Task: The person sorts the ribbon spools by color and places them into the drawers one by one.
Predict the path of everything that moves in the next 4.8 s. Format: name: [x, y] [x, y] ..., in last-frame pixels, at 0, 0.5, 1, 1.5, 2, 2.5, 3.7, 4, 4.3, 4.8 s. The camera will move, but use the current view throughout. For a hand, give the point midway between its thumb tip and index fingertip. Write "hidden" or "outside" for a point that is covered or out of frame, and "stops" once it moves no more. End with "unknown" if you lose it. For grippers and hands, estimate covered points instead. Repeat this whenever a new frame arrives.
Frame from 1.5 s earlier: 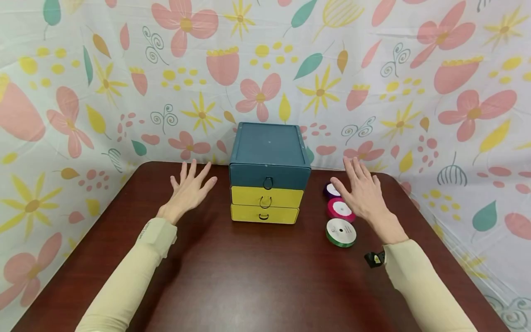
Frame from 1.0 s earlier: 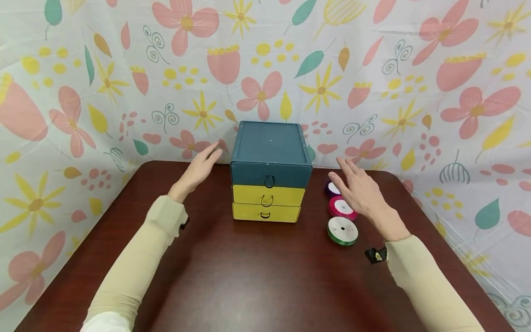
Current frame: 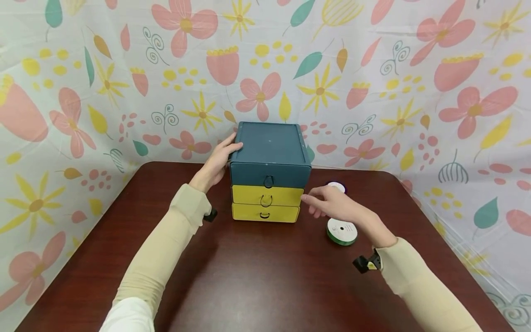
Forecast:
teal drawer: [270, 176] [270, 176] [270, 175] [270, 175] [271, 179] [270, 182] [271, 189] [272, 191] [271, 193] [271, 196]
right hand: [312, 204] [281, 198] [270, 189] [270, 191] [271, 197] [271, 203] [272, 221] [271, 226] [271, 231] [270, 239]

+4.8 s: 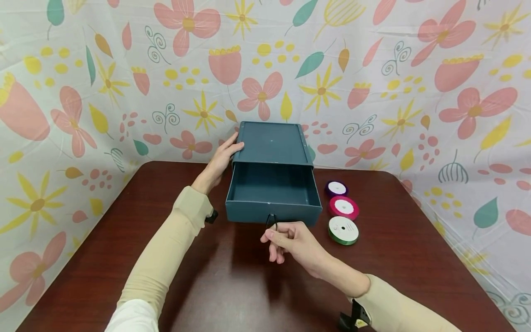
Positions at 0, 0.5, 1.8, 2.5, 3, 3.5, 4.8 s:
green ribbon spool: [344, 230] [344, 230] [344, 230] [344, 230] [342, 229] [340, 229] [335, 208]
right hand: [273, 239] [275, 247] [333, 249] [348, 215] [349, 230] [348, 233] [342, 210]

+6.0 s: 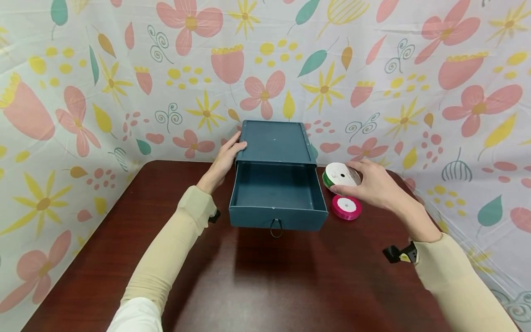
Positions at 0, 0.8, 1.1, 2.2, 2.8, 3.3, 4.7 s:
green ribbon spool: [340, 177] [321, 168] [307, 169] [276, 183] [276, 186] [271, 184] [271, 184]
right hand: [347, 177] [326, 167] [311, 170] [283, 184] [281, 186] [289, 181] [276, 242]

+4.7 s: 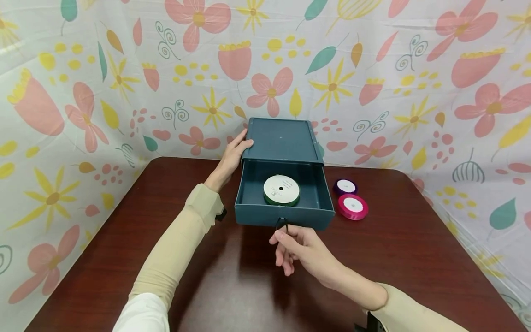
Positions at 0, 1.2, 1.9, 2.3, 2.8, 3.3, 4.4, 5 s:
teal drawer: [284, 196] [284, 194] [284, 190] [284, 188] [284, 185] [283, 183] [283, 179] [283, 176]
right hand: [283, 241] [285, 235] [284, 224] [285, 219] [284, 214] [282, 209] [282, 199] [282, 194]

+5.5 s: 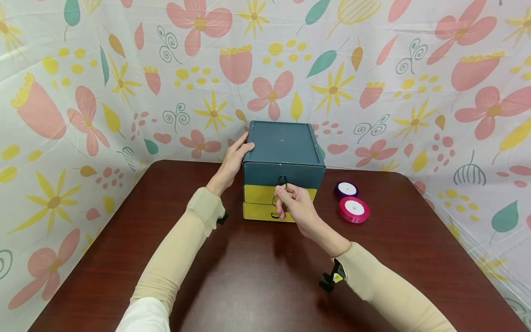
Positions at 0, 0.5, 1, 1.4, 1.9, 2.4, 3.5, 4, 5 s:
yellow drawer: [272, 195] [272, 195] [272, 195] [279, 196] [280, 198] [280, 200] [281, 205] [280, 207] [281, 212]
right hand: [284, 192] [287, 197] [284, 210] [283, 209] [284, 212] [285, 217] [284, 230] [284, 236] [285, 248]

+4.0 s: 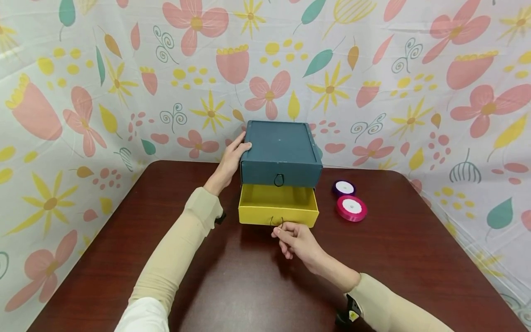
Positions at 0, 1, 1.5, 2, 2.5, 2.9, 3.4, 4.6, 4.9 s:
right hand: [282, 235] [283, 247] [283, 251] [283, 254] [289, 257] [323, 214] [349, 193] [352, 207] [350, 206]

